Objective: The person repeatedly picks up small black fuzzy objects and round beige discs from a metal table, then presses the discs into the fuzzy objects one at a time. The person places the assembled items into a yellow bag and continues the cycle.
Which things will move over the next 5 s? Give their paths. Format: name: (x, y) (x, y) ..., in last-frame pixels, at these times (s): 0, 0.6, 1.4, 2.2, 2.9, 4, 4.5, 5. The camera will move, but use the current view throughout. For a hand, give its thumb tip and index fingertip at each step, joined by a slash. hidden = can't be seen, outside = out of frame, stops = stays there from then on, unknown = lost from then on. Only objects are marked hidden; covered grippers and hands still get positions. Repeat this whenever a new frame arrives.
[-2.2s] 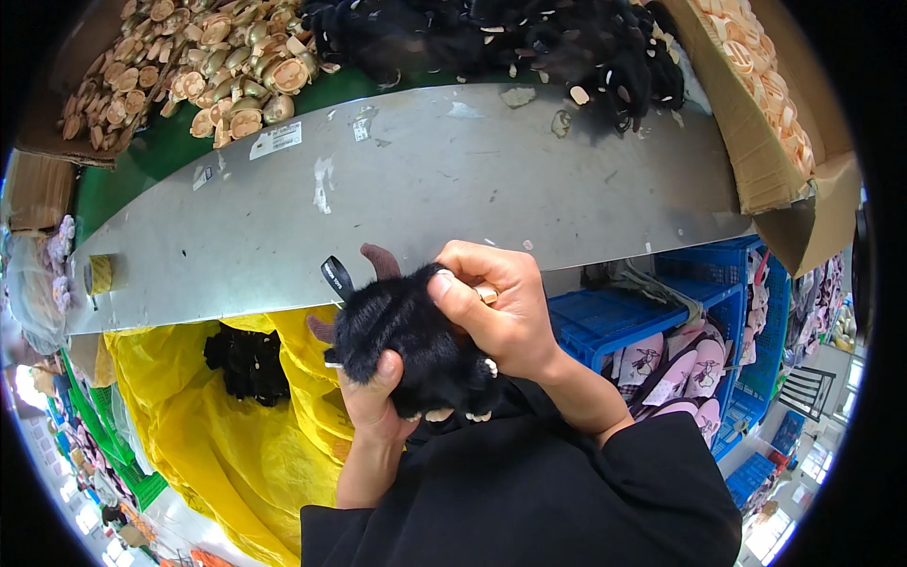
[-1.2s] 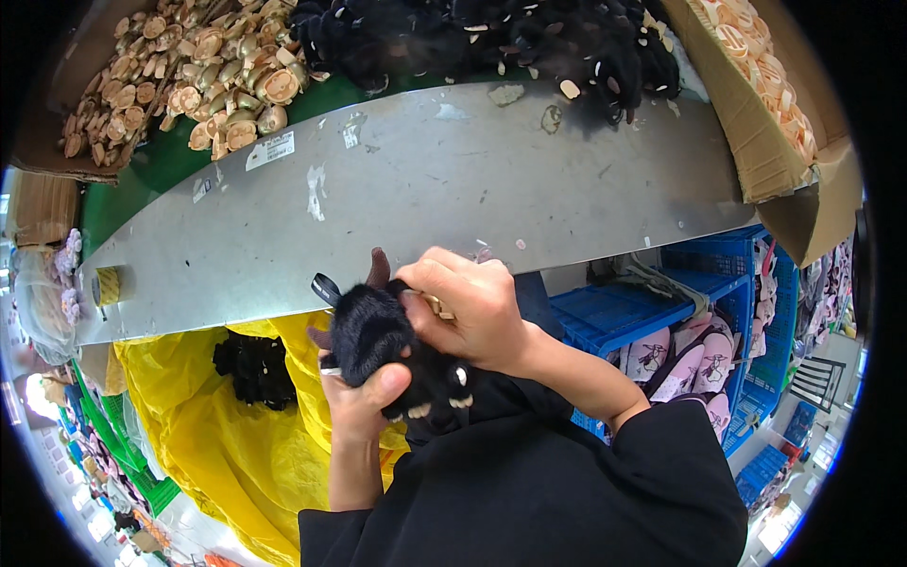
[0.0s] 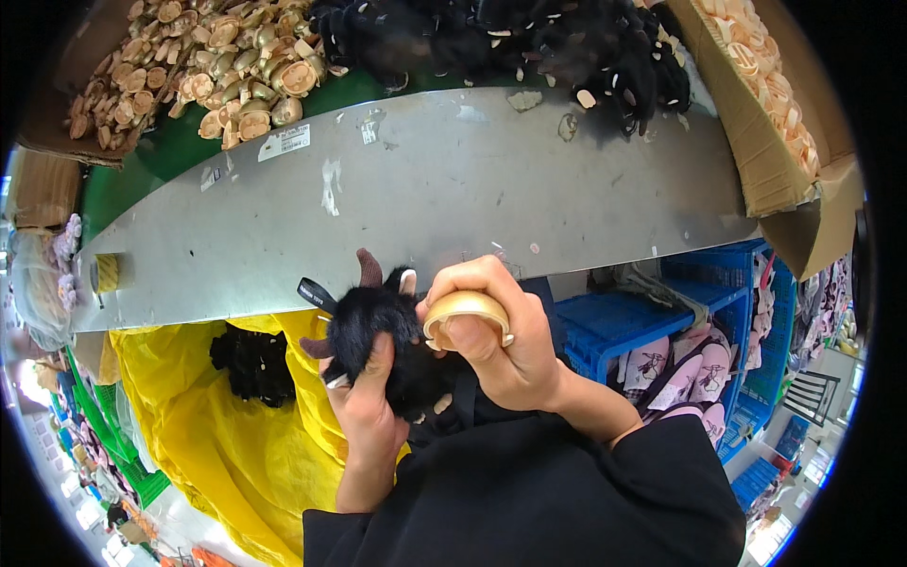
black plush toy with horns: (385, 344) (386, 336) (436, 351) (441, 348) (430, 334) (433, 299) (434, 288) (432, 285)
gold domed plastic disc: (466, 318) (435, 313) (476, 301) (454, 281) (482, 317) (469, 291) (458, 274) (458, 272)
left hand: (378, 338)/(382, 302) (406, 341)/(388, 310) (413, 364)/(428, 304) (449, 380)/(453, 324) (433, 341)/(434, 315) (441, 301)/(437, 287) (442, 288)/(427, 283) (447, 286)/(427, 291)
right hand: (443, 327)/(434, 295) (398, 322)/(419, 268) (437, 329)/(450, 292) (420, 286)/(428, 274) (459, 347)/(456, 292) (437, 294)/(457, 250) (462, 252)/(458, 237) (466, 253)/(466, 249)

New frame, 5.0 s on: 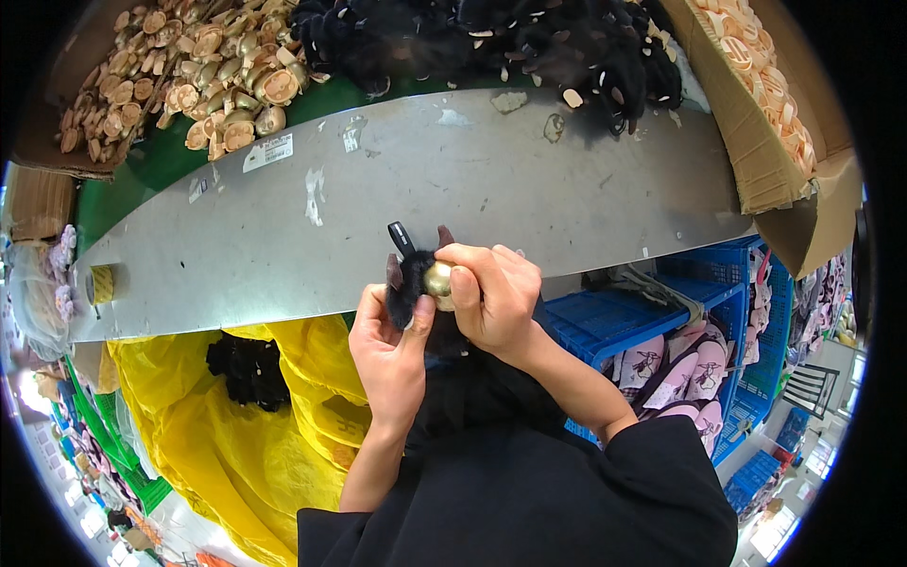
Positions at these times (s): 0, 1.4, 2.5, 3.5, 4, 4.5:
black plush toy with horns: (415, 295) (434, 384) (442, 409) (461, 423) (448, 414) (400, 273)
gold domed plastic disc: (441, 282) (476, 406) hidden hidden hidden hidden
left hand: (432, 296)/(411, 300) (448, 409)/(434, 380) (430, 405)/(417, 395) (473, 462)/(443, 432) (449, 449)/(417, 405) (391, 281)/(369, 276)
right hand: (449, 263)/(449, 258) (506, 421)/(436, 359) (449, 456)/(455, 391) (481, 446)/(496, 445) (446, 473)/(468, 426) (402, 314)/(419, 281)

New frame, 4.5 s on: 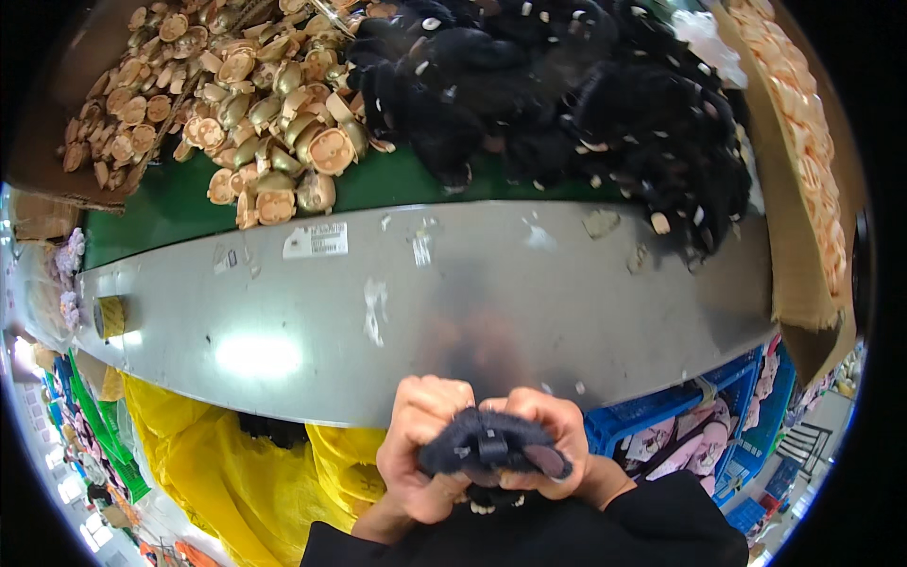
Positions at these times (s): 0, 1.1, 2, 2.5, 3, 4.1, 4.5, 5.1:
black plush toy with horns: (485, 447) (455, 556) (456, 497) (466, 493) (478, 507) (477, 500) (485, 469) (468, 444)
left hand: (482, 465)/(452, 445) (477, 546)/(435, 557) (470, 540)/(422, 469) (483, 497)/(436, 472) (479, 499)/(480, 488) (465, 504)/(469, 486) (470, 490)/(435, 467) (456, 456)/(437, 429)
right hand: (484, 484)/(499, 449) outside (462, 519)/(478, 505) (485, 496)/(492, 486) (493, 497)/(486, 481) (525, 493)/(534, 465) (742, 138)/(742, 132) (710, 114)/(710, 91)

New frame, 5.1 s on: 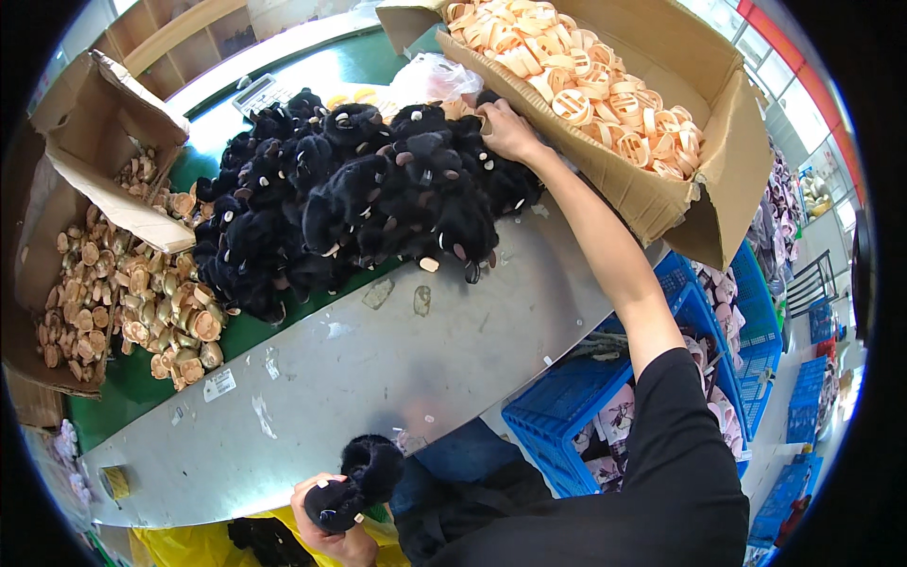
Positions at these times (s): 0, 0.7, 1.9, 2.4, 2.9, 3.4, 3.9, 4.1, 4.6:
black plush toy with horns: (353, 486) (362, 498) (358, 504) (352, 522) (353, 538) (357, 514) (355, 546) (346, 518) (335, 522)
beige slotted plastic disc: hidden hidden (479, 145) (380, 524) (371, 539) (376, 539) (373, 548) (368, 530) (338, 512)
left hand: (345, 496)/(325, 481) (367, 507)/(338, 489) (358, 514)/(338, 499) (380, 527)/(363, 500) (385, 544)/(379, 509) (391, 525)/(353, 521) (391, 516)/(335, 517) (361, 508)/(311, 506) (305, 519)/(306, 498)
right hand: (485, 130)/(478, 110) (470, 136)/(463, 113) (460, 174)/(467, 125) (395, 536)/(341, 508) (400, 536)/(342, 535) (371, 551)/(337, 518) (333, 530)/(354, 526) (321, 508)/(349, 502) (327, 523)/(357, 505)

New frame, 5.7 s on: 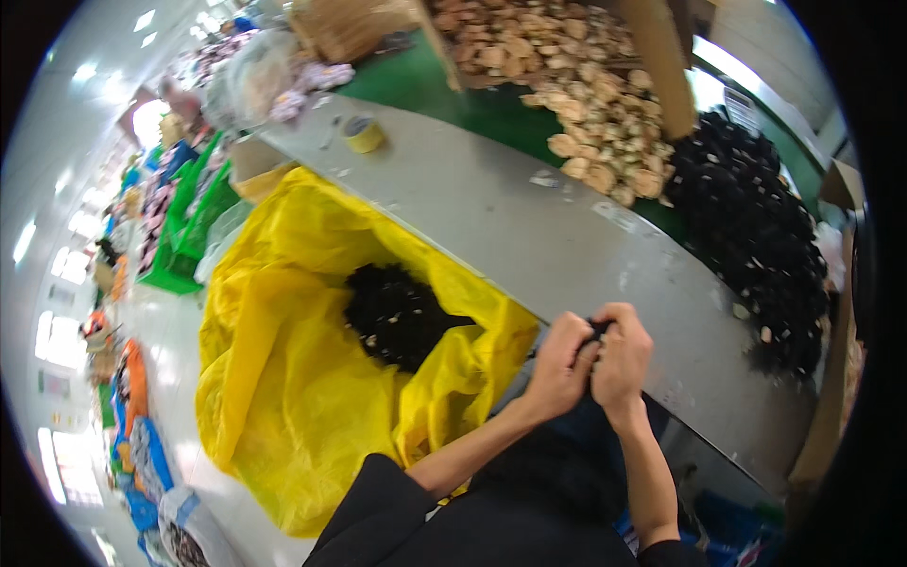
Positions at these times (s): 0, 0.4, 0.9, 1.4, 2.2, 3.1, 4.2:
black plush toy with horns: (595, 337) (598, 353) (609, 351) hidden hidden hidden hidden
gold domed plastic disc: hidden hidden hidden hidden (615, 186) hidden (686, 410)
black plush toy with horns: hidden hidden hidden hidden (816, 334) (810, 352) (717, 373)
left hand: (594, 347)/(588, 343) (602, 344)/(594, 342) (608, 349)/(597, 345) (414, 354)/(414, 330) (508, 342)/(511, 328) (638, 366)/(647, 357) (651, 396)/(654, 368)
right hand: (615, 330)/(602, 325) (622, 300)/(604, 320) (633, 281)/(627, 292) (579, 167)/(574, 153) (614, 187)/(621, 185) (801, 367)/(808, 365) (664, 398)/(671, 383)

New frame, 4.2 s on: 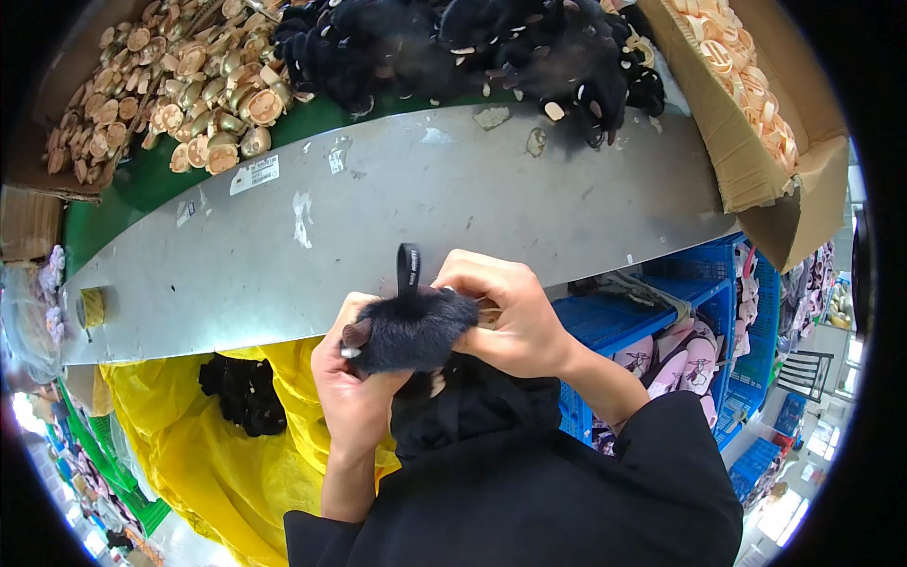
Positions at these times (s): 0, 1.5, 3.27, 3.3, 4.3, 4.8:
gold domed plastic disc: (485, 312) (483, 325) (476, 333) (476, 333) (488, 321) (494, 324)
black plush toy with horns: (411, 335) (410, 347) (435, 340) (435, 340) (451, 352) (436, 348)
left hand: (413, 345)/(387, 313) (390, 363)/(372, 317) (411, 370)/(386, 303) (417, 366)/(386, 302) (407, 387)/(390, 313) (347, 338)/(382, 307)
right hand: (440, 325)/(434, 302) (430, 336)/(439, 331) (432, 342)/(434, 334) (432, 341)/(435, 335) (454, 331)/(453, 329) (450, 332)/(444, 335)

